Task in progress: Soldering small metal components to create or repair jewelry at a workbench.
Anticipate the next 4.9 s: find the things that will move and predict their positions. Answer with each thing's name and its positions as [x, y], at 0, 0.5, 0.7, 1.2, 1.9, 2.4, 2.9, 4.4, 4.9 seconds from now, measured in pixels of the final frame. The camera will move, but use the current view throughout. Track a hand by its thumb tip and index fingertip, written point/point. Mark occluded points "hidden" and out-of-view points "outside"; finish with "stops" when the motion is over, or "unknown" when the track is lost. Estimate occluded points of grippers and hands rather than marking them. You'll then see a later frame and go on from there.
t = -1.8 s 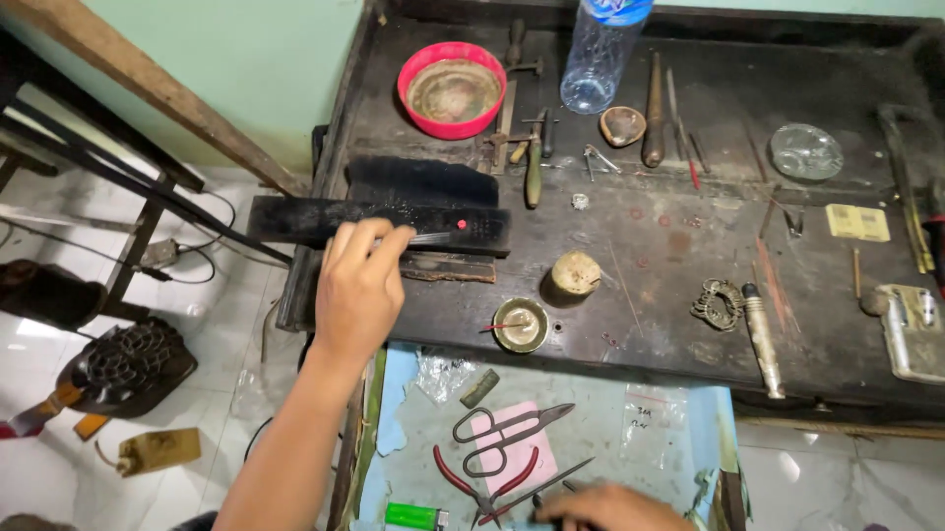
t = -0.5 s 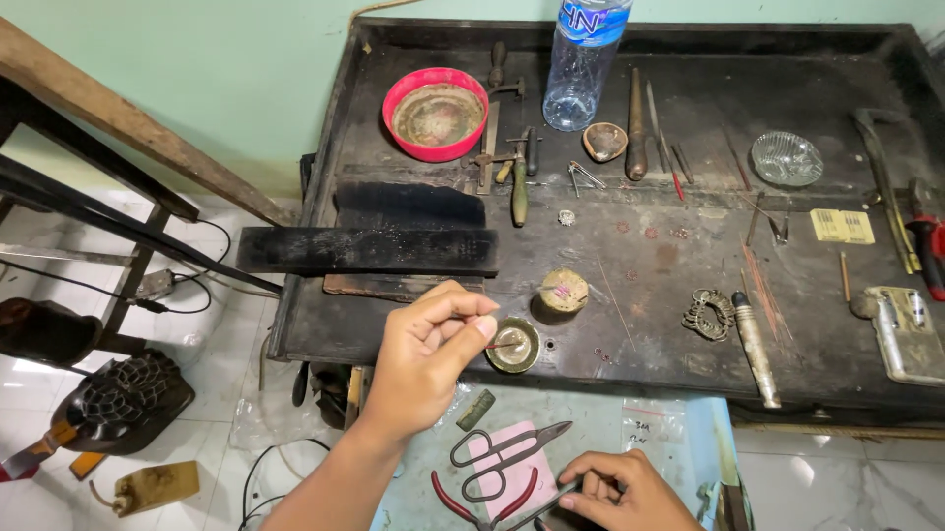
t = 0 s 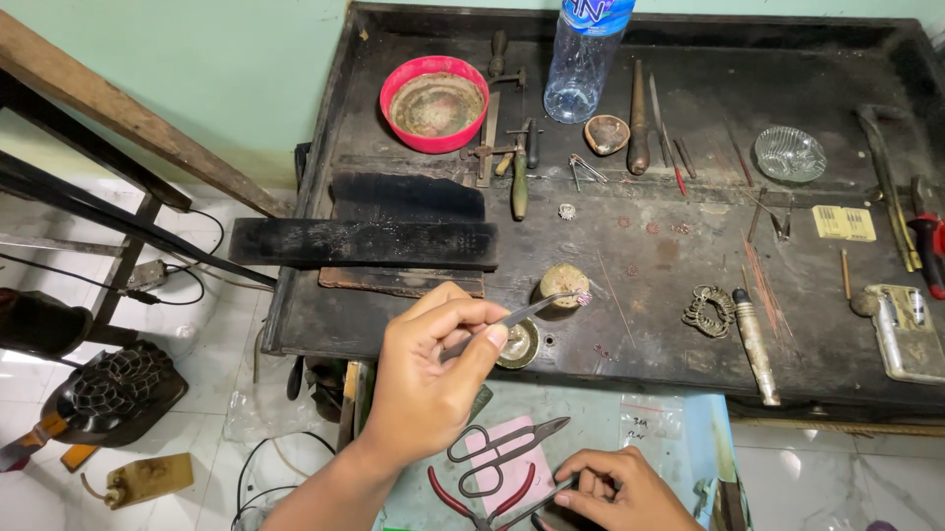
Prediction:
steel tweezers: [520, 314] [522, 323] [530, 358] [526, 367] [512, 367] [495, 359] [418, 297] [414, 327] [414, 327]
flat-nose pliers with dark worn handles: [555, 516] [553, 515] [553, 510] [554, 512] [551, 508] [551, 515] [553, 528] [582, 521] [582, 521]
tiny metal jewelry ornament: [582, 298] [582, 306] [589, 340] [580, 343] [563, 341] [548, 339] [448, 292] [463, 284] [463, 284]
left hand: [502, 330]/[511, 322] [494, 337]/[503, 330] [486, 359]/[498, 352] [490, 363]/[496, 373] [471, 367]/[478, 373] [457, 358]/[460, 360] [383, 299]/[404, 293] [455, 353]/[450, 332] [444, 350]/[448, 345]
right hand: [555, 495]/[558, 492] [554, 496]/[557, 492] [554, 494]/[556, 488] [553, 494]/[556, 491] [553, 494]/[556, 490] [552, 500]/[554, 496] [546, 516]/[546, 507] [615, 349]/[616, 334] [591, 315]/[595, 309]

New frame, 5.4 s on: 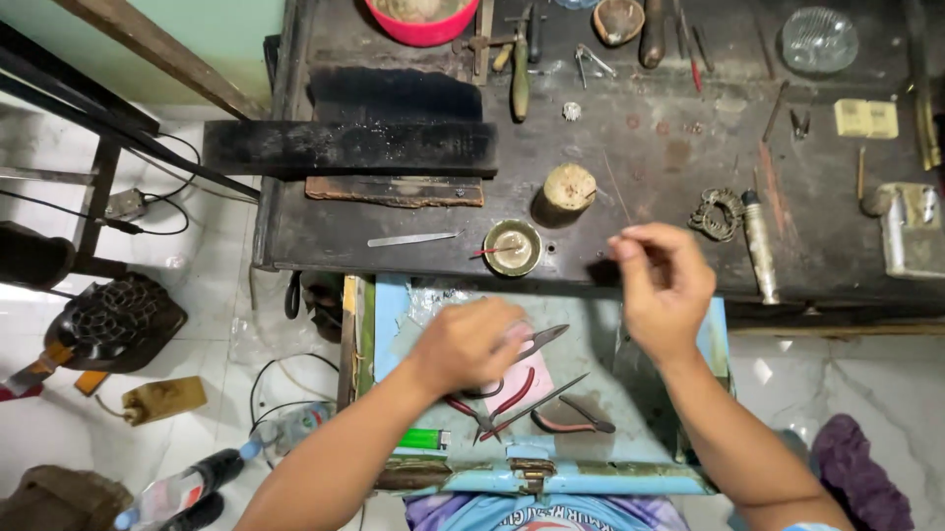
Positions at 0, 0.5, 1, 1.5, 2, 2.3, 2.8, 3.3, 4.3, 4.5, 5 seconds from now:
flat-nose pliers with dark worn handles: [579, 420] [579, 420] [597, 432] [600, 281] [592, 304] [586, 321] [591, 335] [587, 344] [571, 361] [573, 367] [566, 389]
thin copper wire piece: [617, 240] [604, 255] [611, 261] [633, 251] [613, 291] [604, 311] [606, 328] [602, 339] [588, 366] [591, 374] [586, 401]
left hand: [525, 327]/[524, 318] [554, 420]/[555, 398] [584, 443]/[573, 420] [602, 301]/[614, 263] [586, 323]/[601, 282] [588, 334]/[592, 301] [592, 351]/[598, 315] [590, 354]/[597, 322] [592, 358]/[581, 353] [602, 364]/[574, 366] [598, 403]/[568, 386]
right hand: [625, 237]/[629, 236] [607, 259]/[607, 254] [622, 266]/[621, 266] [653, 259]/[655, 262] [622, 299]/[626, 296] [613, 316]/[613, 308] [616, 334]/[616, 329] [614, 347]/[619, 347] [590, 374]/[601, 369] [593, 382]/[604, 378] [588, 412]/[602, 402]

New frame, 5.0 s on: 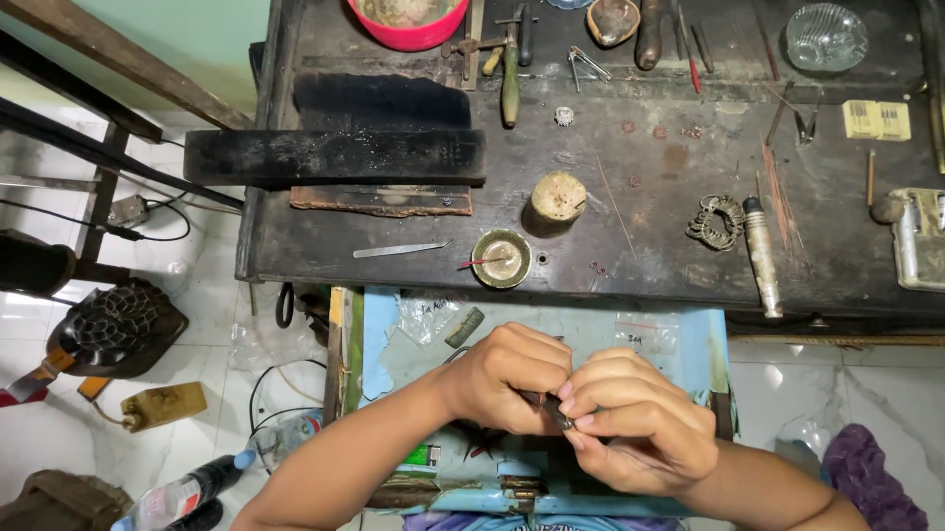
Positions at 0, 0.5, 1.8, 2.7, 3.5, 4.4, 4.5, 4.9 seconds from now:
flat-nose pliers with dark worn handles: [549, 407] [552, 414] [545, 380] [542, 374] [568, 340] [563, 347] [563, 349] [566, 357]
thin copper wire piece: [569, 422] [570, 430] [571, 384] [568, 376] [585, 328] [582, 337] [585, 338] [582, 345]
left hand: [582, 424]/[552, 404] [582, 430]/[557, 415] [580, 401]/[566, 390] [574, 395]/[571, 387] [588, 353]/[605, 364] [576, 367]/[583, 370] [579, 367]/[579, 378] [582, 375]/[582, 386]
right hand: [569, 434]/[584, 424] [572, 440]/[587, 433] [576, 396]/[585, 381] [572, 391]/[583, 380] [596, 330]/[606, 329] [587, 341]/[593, 325] [588, 339]/[592, 327] [590, 346]/[599, 342]

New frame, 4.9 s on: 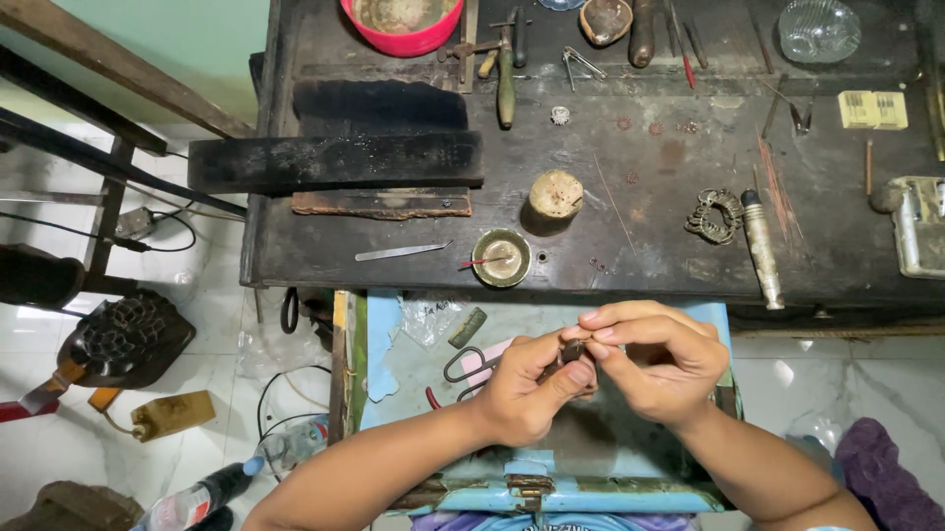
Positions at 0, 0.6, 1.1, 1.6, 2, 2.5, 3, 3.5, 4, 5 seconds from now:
flat-nose pliers with dark worn handles: [569, 353] [571, 343] [571, 340] [568, 340] [525, 304] [483, 269] [568, 282] [519, 300] [553, 318] [597, 355]
thin copper wire piece: [585, 341] [587, 330] [586, 331] [580, 331] [526, 291] [475, 253] [500, 269] [531, 289] [571, 314] [671, 254]
left hand: [585, 370]/[586, 381] [588, 364]/[604, 347] [586, 358]/[606, 348] [582, 357]/[586, 368] [549, 328]/[564, 325] [481, 287]/[489, 293] [600, 287]/[603, 306] [534, 305]/[539, 324] [566, 335]/[565, 352] [592, 367]/[590, 361]
right hand: [592, 341]/[601, 336] [598, 331]/[606, 324] [597, 333]/[601, 329] [590, 333]/[594, 329] [594, 386]/[600, 346] [791, 443]/[788, 415] [728, 403]/[701, 402] [554, 345]/[561, 304] [579, 327]/[590, 313] [679, 261]/[696, 266]

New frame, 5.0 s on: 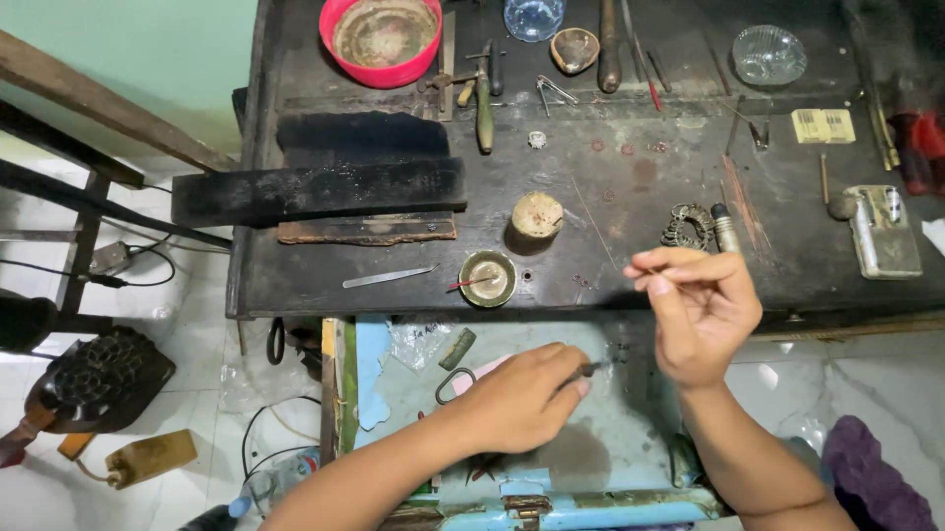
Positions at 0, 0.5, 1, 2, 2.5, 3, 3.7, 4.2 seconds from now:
flat-nose pliers with dark worn handles: [582, 373] [550, 387] stops
thin copper wire piece: [644, 273] [563, 307] [551, 310] [562, 335] [563, 342] stops
left hand: [578, 384]/[576, 379] [549, 337]/[574, 317] [514, 324]/[533, 311] [545, 347]/[542, 335] [545, 349]/[550, 344] [542, 346]/[550, 339] [539, 349]/[549, 338] [542, 349]/[557, 337]
right hand: [652, 279]/[668, 283] [579, 311]/[561, 303] [576, 302]/[571, 280] [571, 338]/[568, 317] [570, 344]/[570, 323] [572, 347]/[574, 326] [570, 355]/[573, 338] [572, 354]/[574, 340]

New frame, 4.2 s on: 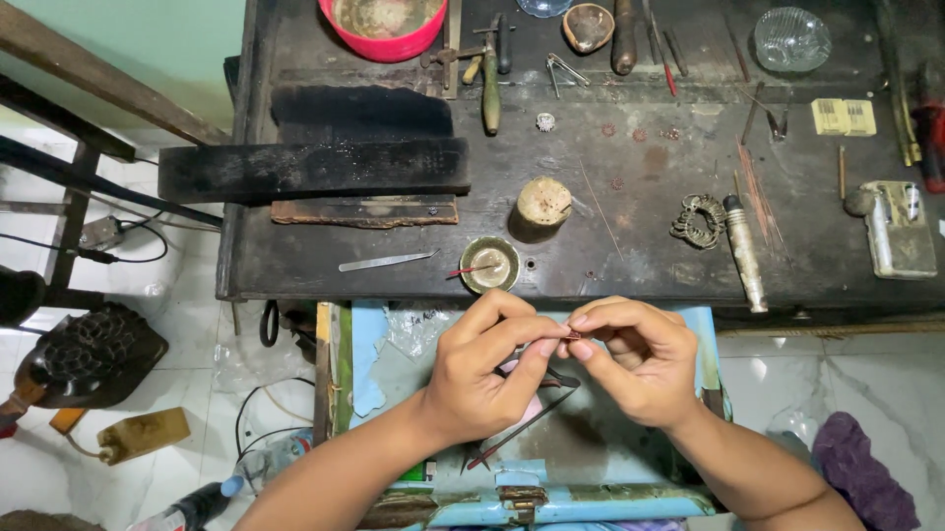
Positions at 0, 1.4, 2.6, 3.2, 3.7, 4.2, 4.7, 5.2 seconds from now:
thin copper wire piece: [569, 336] [566, 327] [567, 337] [567, 340] [567, 340] [567, 341] [569, 342] [573, 303]
left hand: [547, 339]/[563, 327] [547, 325]/[563, 320] [556, 333]/[565, 335] [555, 332]/[564, 335] [555, 333]/[565, 337] [555, 335]/[564, 340] [558, 337]/[567, 337] [568, 355]/[548, 318]
right hand: [576, 345]/[578, 330] [576, 333]/[576, 320] [567, 343]/[574, 330] [568, 345]/[575, 334] [569, 346]/[576, 334] [572, 343]/[575, 334] [574, 346]/[575, 339] [594, 311]/[597, 305]

